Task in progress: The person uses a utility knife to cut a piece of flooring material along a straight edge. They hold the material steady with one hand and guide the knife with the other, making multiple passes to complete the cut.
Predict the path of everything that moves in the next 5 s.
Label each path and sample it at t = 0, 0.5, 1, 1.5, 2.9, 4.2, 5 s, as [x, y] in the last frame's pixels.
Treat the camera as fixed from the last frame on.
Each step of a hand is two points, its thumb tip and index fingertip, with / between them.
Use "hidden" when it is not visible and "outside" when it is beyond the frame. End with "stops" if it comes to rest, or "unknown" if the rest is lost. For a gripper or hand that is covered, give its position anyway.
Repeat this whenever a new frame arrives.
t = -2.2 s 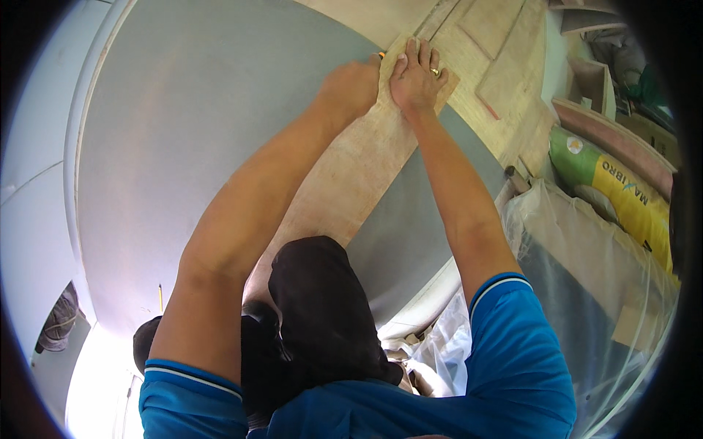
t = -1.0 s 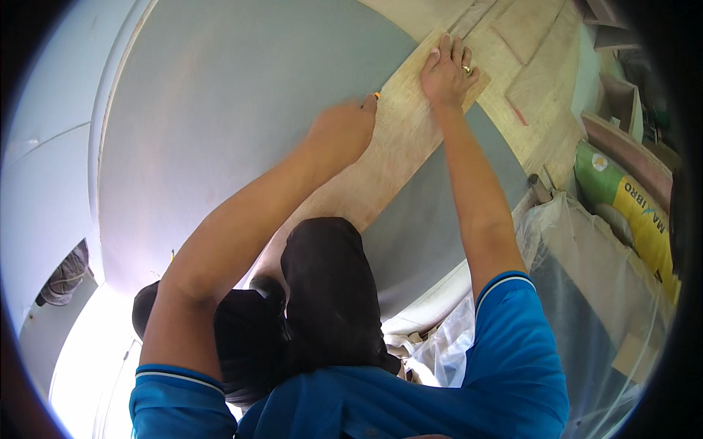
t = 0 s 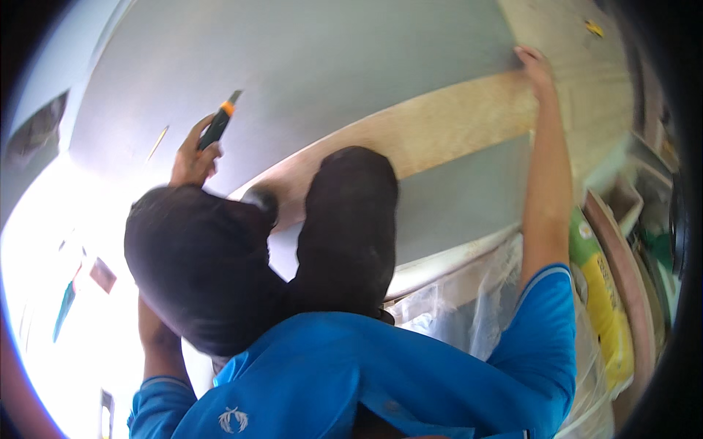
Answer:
black and orange utility knife: [219, 123] [187, 173] [200, 173] hidden [189, 169] [86, 315] [284, 257]
left hand: [216, 148]/[214, 117] [199, 185]/[187, 178] [216, 176]/[204, 180] [226, 138]/[211, 136] [207, 177]/[195, 181] [116, 328]/[106, 302] [298, 301]/[271, 266]
right hand: [514, 45]/[514, 44] [480, 69]/[509, 56] [415, 165]/[440, 146] [390, 160]/[408, 135] [395, 231]/[412, 216] unknown

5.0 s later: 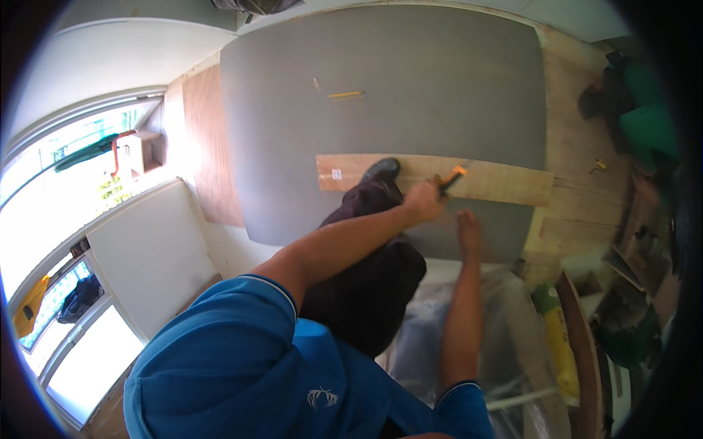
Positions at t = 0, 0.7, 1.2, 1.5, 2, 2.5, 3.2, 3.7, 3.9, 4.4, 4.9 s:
black and orange utility knife: [451, 180] [250, 233] [221, 302] [194, 291] [147, 176] [99, 138] [102, 121] [118, 91] [124, 86] [136, 142] [119, 89]
left hand: [448, 199]/[435, 184] [264, 248]/[260, 251] [232, 309]/[236, 317] [204, 294]/[208, 299] [149, 177]/[156, 178] [101, 141]/[105, 143] [101, 120]/[99, 123] [116, 100]/[115, 96] [122, 97]/[122, 93] [134, 149]/[135, 141] [119, 98]/[114, 97]
right hand: [457, 215]/[463, 211] [423, 344]/[427, 336] [461, 314]/[463, 307] [436, 252]/[444, 249] [287, 235]/[300, 231] [186, 166]/[197, 167] [133, 134]/[140, 136] [134, 174]/[139, 175] [136, 196]/[140, 196] [140, 221]/[142, 222] [139, 221]/[146, 222]

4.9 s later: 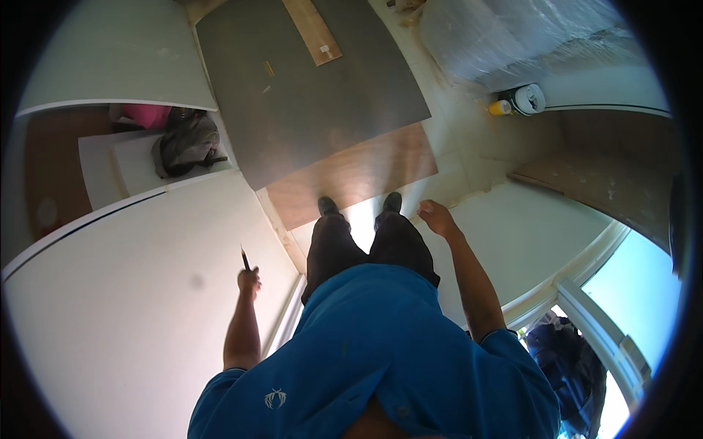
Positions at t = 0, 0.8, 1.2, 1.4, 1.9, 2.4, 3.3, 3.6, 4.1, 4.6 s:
black and orange utility knife: [245, 261] [297, 244] [292, 247] [290, 220] [361, 198] [332, 217] [337, 199] [335, 193] [328, 183] [323, 169]
left hand: [258, 267]/[254, 273] [311, 248]/[307, 254] [308, 252]/[304, 258] [310, 225]/[308, 232] [375, 215]/[355, 212] [351, 223]/[348, 230] [351, 201]/[350, 202] [348, 195]/[348, 196] [340, 183]/[340, 185] [336, 169]/[337, 171]
right hand: [418, 212]/[421, 205] [473, 204]/[472, 203] [473, 208]/[469, 208] [458, 222]/[455, 221] [457, 216]/[459, 224] [446, 189]/[447, 190] [375, 147]/[374, 150] [356, 134]/[361, 141] [366, 130]/[366, 133] [367, 135]/[367, 136]

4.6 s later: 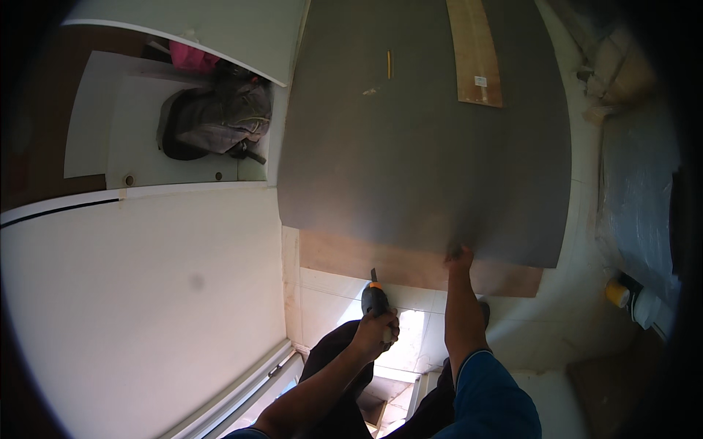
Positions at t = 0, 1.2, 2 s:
black and orange utility knife: [376, 296] [288, 334] [260, 397]
large gray flooring sheet: [423, 88] [432, 151] [491, 316]
left hand: [395, 312]/[394, 315] [309, 341]/[308, 344] [276, 403]/[277, 405]
right hand: [461, 244]/[460, 241] [474, 340]/[475, 335] [478, 385]/[477, 385]

